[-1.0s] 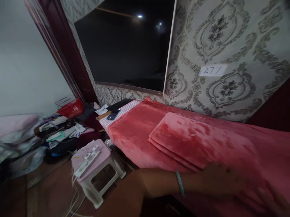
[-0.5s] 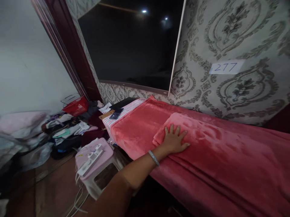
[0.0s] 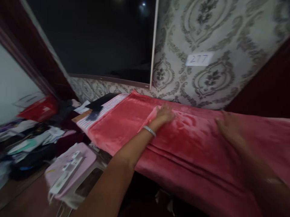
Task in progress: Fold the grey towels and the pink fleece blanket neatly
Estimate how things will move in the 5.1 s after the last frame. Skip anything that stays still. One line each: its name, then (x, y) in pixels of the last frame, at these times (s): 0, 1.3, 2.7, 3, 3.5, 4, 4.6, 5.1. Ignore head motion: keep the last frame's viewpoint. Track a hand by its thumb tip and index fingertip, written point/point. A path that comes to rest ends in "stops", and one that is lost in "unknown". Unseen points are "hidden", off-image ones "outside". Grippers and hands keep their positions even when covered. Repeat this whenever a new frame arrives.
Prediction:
left hand: (175, 114)/(172, 108) (166, 112)/(163, 106) (182, 148)/(186, 138) (181, 148)/(185, 139) (187, 155)/(192, 143) (191, 167)/(199, 155) (189, 167)/(196, 153) (160, 140)/(161, 130)
right hand: (216, 117)/(218, 114) (212, 123)/(214, 119) (193, 149)/(192, 137) (193, 149)/(192, 138) (201, 155)/(198, 143) (202, 166)/(201, 151) (204, 168)/(202, 152) (189, 156)/(186, 144)

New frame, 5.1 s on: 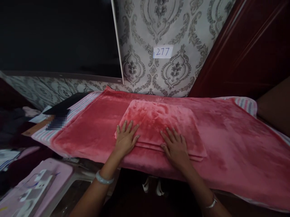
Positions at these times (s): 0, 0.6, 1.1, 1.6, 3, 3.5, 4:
folded pink fleece blanket: (160, 125) (160, 125) (160, 125) (160, 125) (156, 119) (177, 83) (163, 128)
left hand: (137, 134)/(138, 124) (136, 134)/(138, 125) (134, 132)/(136, 124) (145, 126)/(145, 119) (179, 95)/(180, 89) unknown
right hand: (163, 142)/(160, 131) (164, 143)/(162, 131) (194, 131)/(194, 126) (192, 125)/(187, 125) (184, 118)/(177, 119) (216, 113)/(194, 109) (201, 136)/(194, 132)

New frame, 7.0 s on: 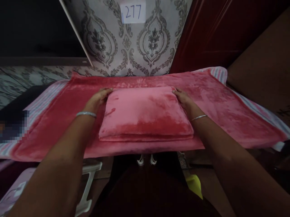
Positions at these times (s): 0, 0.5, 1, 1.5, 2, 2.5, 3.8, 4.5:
left hand: (114, 91)/(113, 90) (115, 113)/(111, 104) (111, 121)/(104, 112) (105, 122)/(103, 117) (154, 139)/(154, 124) (152, 139)/(153, 128) (145, 140)/(144, 129) (133, 140)/(133, 128)
right hand: (170, 90)/(169, 88) (180, 112)/(182, 103) (184, 118)/(186, 110) (186, 120)/(187, 114) (152, 122)/(143, 115) (148, 102)/(144, 94) (130, 99)/(128, 92) (124, 105)/(118, 98)

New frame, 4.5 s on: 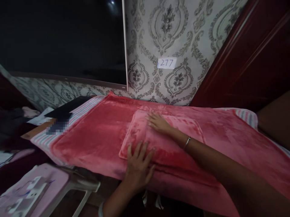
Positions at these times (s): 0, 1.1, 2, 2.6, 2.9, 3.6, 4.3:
left hand: (153, 164)/(155, 150) (147, 160)/(148, 149) (196, 140)/(201, 137) (193, 131)/(194, 123) (193, 131)/(195, 122) (173, 130)/(179, 125) (170, 122)/(171, 116)
right hand: (147, 125)/(143, 118) (134, 119)/(133, 111) (176, 157)/(172, 143) (177, 159)/(172, 142) (177, 157)/(171, 143) (162, 154)/(155, 144) (163, 153)/(156, 143)

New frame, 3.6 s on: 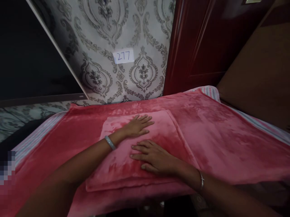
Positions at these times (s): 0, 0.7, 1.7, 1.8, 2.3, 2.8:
left hand: (149, 132)/(154, 123) (145, 123)/(145, 115) (123, 125)/(124, 120) (123, 125)/(124, 119) (148, 130)/(151, 119) (170, 131)/(172, 120)
right hand: (139, 169)/(131, 158) (140, 167)/(131, 157) (117, 191)/(107, 177) (117, 191)/(107, 176) (150, 166)/(143, 157) (157, 171)/(149, 155)

